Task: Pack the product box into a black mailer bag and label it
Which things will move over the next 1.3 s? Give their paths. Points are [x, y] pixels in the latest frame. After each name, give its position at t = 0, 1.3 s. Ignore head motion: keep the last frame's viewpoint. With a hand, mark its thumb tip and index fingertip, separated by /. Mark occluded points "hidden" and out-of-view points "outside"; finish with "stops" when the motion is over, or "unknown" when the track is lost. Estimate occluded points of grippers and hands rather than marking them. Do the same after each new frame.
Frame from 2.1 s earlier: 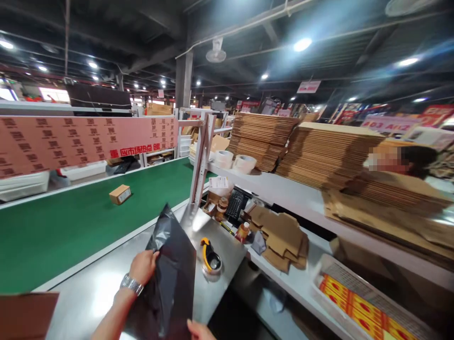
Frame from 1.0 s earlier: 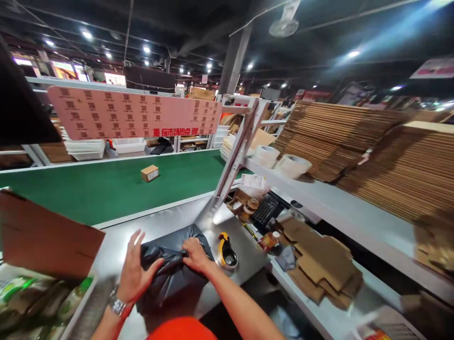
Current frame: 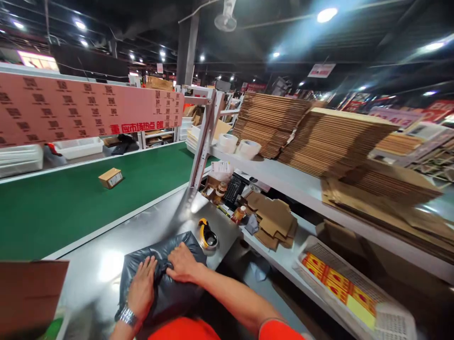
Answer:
left hand: [143, 280]/[157, 261] [167, 275]/[157, 258]
right hand: [166, 270]/[172, 264] [177, 282]/[171, 250]

